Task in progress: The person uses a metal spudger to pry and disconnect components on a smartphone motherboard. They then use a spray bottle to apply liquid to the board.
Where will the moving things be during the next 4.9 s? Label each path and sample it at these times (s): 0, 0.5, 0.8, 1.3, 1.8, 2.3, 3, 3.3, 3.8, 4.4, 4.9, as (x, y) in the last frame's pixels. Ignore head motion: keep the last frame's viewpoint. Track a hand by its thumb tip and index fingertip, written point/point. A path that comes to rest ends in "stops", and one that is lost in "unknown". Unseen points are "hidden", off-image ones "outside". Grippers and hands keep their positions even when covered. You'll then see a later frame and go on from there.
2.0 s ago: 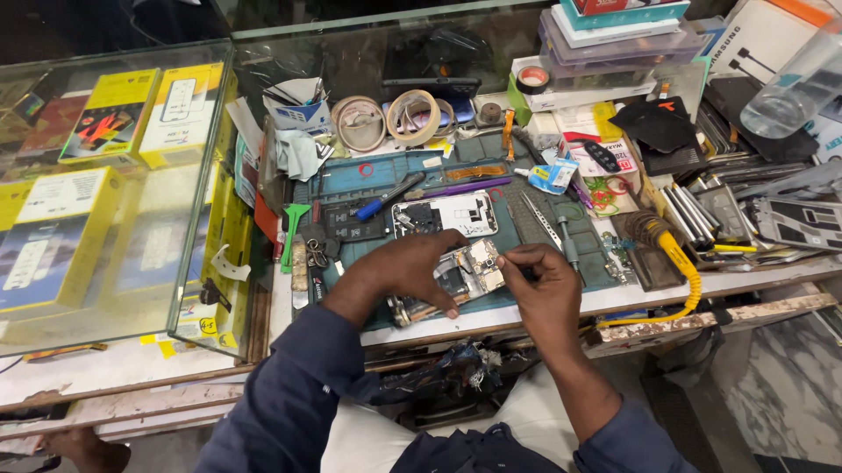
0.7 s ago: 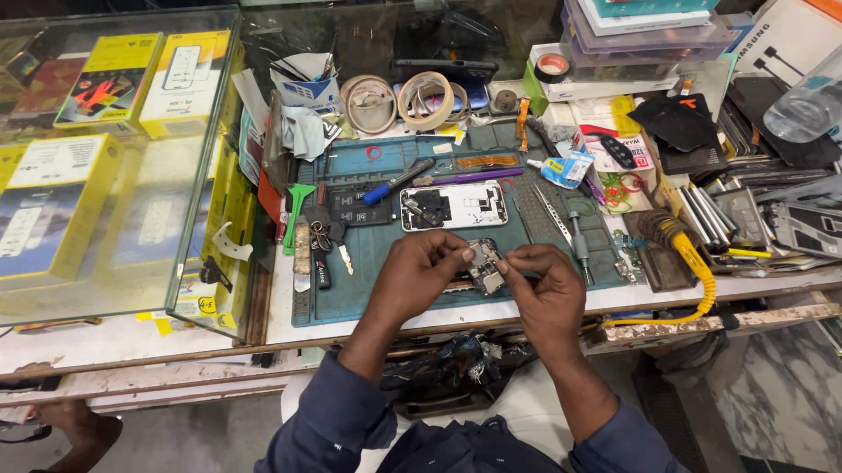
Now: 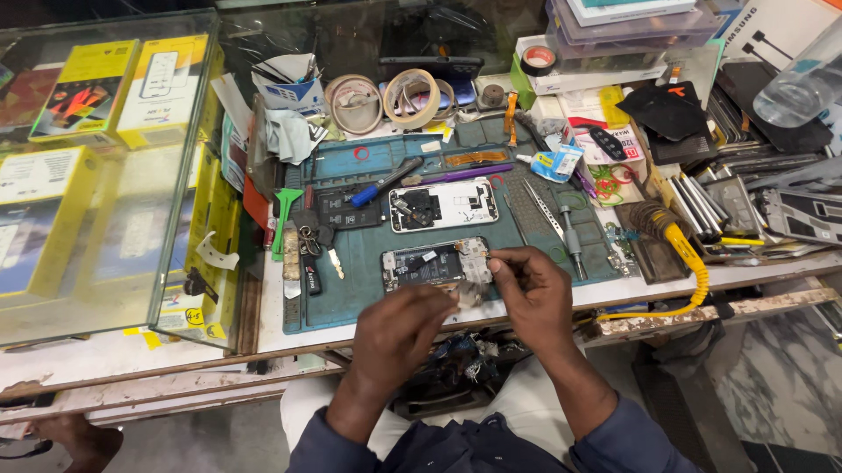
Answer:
smartphone motherboard: (468, 294) (468, 322) (472, 316) (470, 320) (471, 323) (474, 319) (481, 301) (482, 299) (480, 294) (481, 305) (481, 314)
left hand: (451, 310)/(451, 299) (448, 348)/(454, 334) (455, 345)/(456, 331) (470, 359)/(440, 276) (471, 359)/(461, 285) (474, 357)/(460, 287) (484, 335)/(469, 268) (486, 333)/(468, 269) (485, 329)/(466, 264) (485, 341)/(466, 275) (485, 351)/(470, 281)
right hand: (493, 265)/(492, 255) (494, 293)/(489, 283) (500, 291)/(498, 282) (498, 297)/(494, 288) (495, 298)/(491, 290) (517, 265)/(514, 257) (521, 253)/(519, 246) (520, 254)/(517, 245) (520, 254)/(517, 244) (523, 253)/(520, 244) (502, 318)/(484, 299)

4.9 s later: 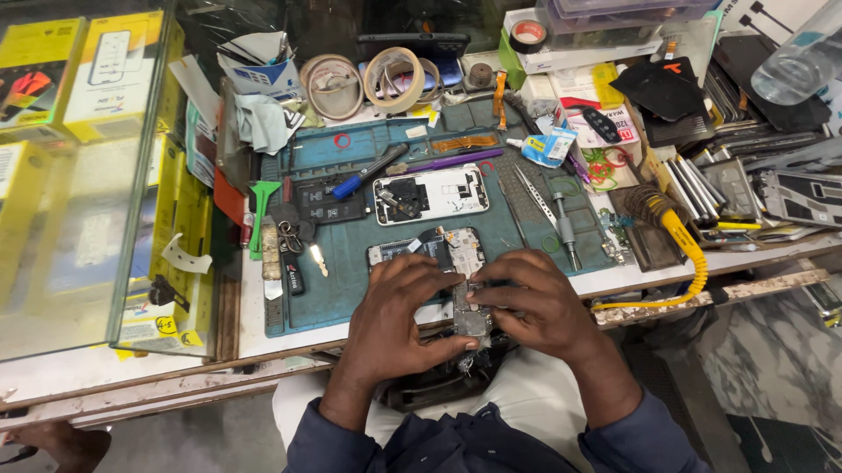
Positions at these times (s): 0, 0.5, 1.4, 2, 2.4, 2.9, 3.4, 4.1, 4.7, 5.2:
smartphone motherboard: (471, 313) (471, 278) (476, 247) (453, 249) (447, 255) stops
open phone frame with black battery: (426, 259) (426, 259) (420, 257) (412, 263) (412, 268) stops
thin metal spudger: (514, 221) (514, 221) (514, 221) (514, 221) (514, 221) (514, 221) (514, 221) (514, 221) (512, 228) (527, 242)
left hand: (475, 352)/(459, 278) (443, 302)/(429, 249) (413, 298)/(405, 215) (401, 304)/(393, 222) (432, 254)/(430, 217) (431, 257)/(434, 231) stops
right hand: (493, 314)/(474, 297) (481, 290)/(481, 277) (485, 266)/(483, 244) (469, 269)/(467, 230) (464, 272)/(458, 233) (469, 273)/(462, 232) (468, 276)/(461, 232) (476, 262)/(472, 228) (516, 223)/(517, 206) (515, 218)/(522, 206)

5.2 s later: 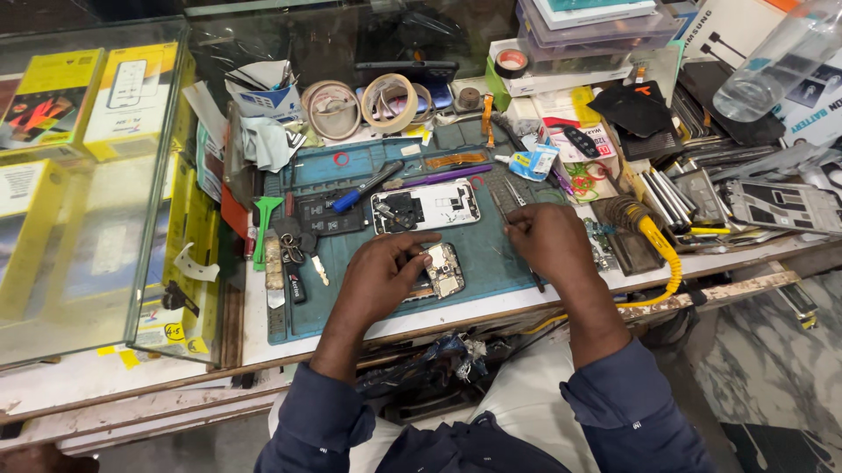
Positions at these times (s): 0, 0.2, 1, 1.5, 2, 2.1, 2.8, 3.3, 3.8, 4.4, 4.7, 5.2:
thin metal spudger: (518, 244) (518, 242) (501, 265) (487, 284) (483, 287) (484, 288) (485, 289) (484, 290) (495, 295) (476, 295) (467, 295) (478, 217)
left hand: (427, 262)/(434, 237) (426, 264)/(436, 237) (438, 268)/(448, 247) (439, 270)/(449, 244) (446, 273)/(449, 244) (447, 274)/(449, 246) (447, 273)/(449, 247) (447, 274)/(449, 247) (448, 274)/(450, 247) (440, 270)/(449, 247) stops
right hand: (507, 230)/(513, 219) (510, 233)/(512, 220) (498, 268)/(500, 260) (486, 290)/(488, 281) (483, 293)/(488, 285) (484, 293)/(487, 286) (483, 295)/(486, 289) (481, 294)/(486, 287) (485, 302)/(490, 290) (455, 291)/(455, 276) (454, 293)/(457, 278) (464, 226)/(468, 218)

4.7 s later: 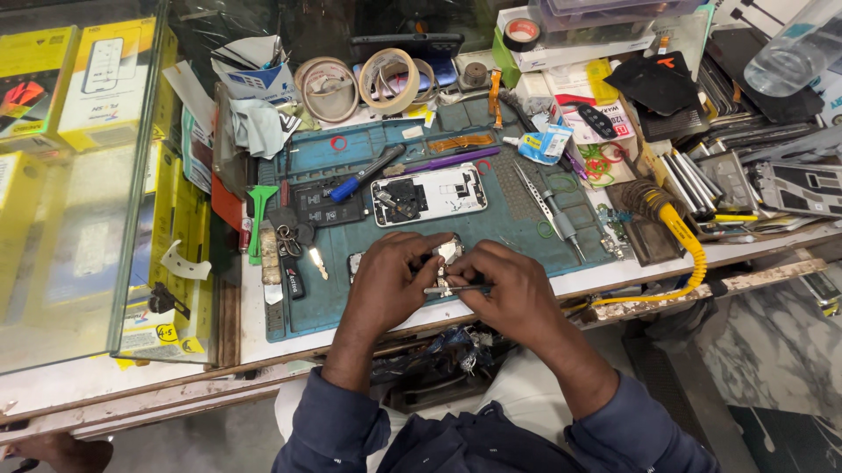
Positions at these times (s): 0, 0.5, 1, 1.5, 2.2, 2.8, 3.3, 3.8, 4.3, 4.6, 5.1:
thin metal spudger: (470, 288) (482, 203) (451, 176) (481, 193) (501, 273) (498, 277) (495, 278) (494, 279) (481, 285) (475, 289) (473, 286)
right hand: (456, 285)/(459, 270) (467, 213)/(471, 203) (429, 186)/(437, 175) (476, 203)/(472, 190) (495, 279)/(497, 271) (495, 280)/(498, 275) (490, 281)/(493, 275) (490, 285)/(494, 278) (462, 284)/(463, 268) (458, 282)/(463, 271) (456, 278)/(463, 265)

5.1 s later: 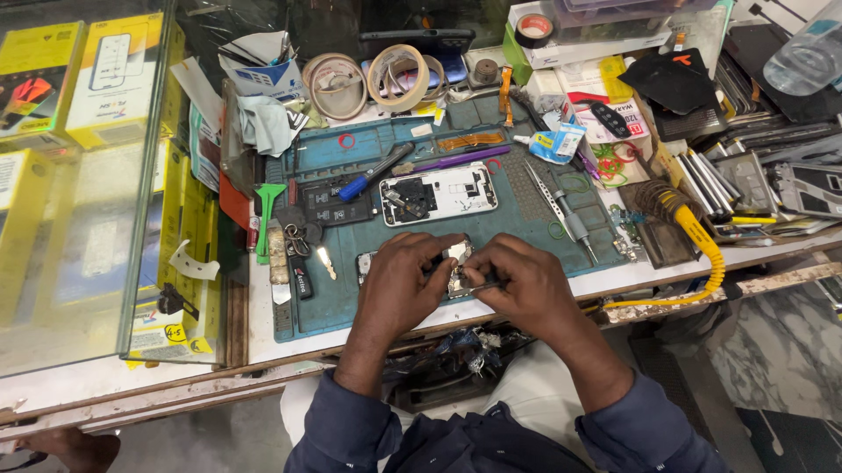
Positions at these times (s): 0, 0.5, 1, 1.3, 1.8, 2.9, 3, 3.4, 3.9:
thin metal spudger: (485, 286) (477, 185) (459, 186) (460, 191) (523, 220) (515, 263) stops
right hand: (469, 278)/(476, 264) (471, 189)/(473, 175) (454, 191)/(453, 181) (451, 196)/(452, 187) (509, 228)/(508, 212) (507, 269)/(508, 261) stops

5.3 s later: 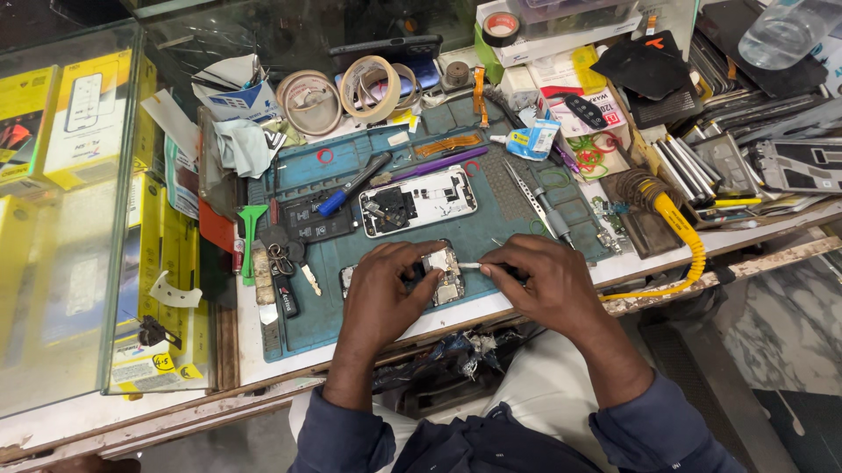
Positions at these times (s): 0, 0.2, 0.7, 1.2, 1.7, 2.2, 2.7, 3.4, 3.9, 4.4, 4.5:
thin metal spudger: (496, 267) (494, 264) (492, 266) (492, 269) (494, 268) (493, 270) (497, 279) (476, 287) (476, 277) (476, 251) (481, 240)
right hand: (486, 269)/(488, 263) (485, 266)/(487, 261) (483, 268)/(485, 263) (482, 268)/(486, 263) (481, 269)/(487, 265) (477, 272)/(484, 267) (480, 279)/(480, 262) (463, 279)/(452, 261) (459, 265)/(459, 257) (460, 245)/(465, 238) (461, 233)/(462, 230)

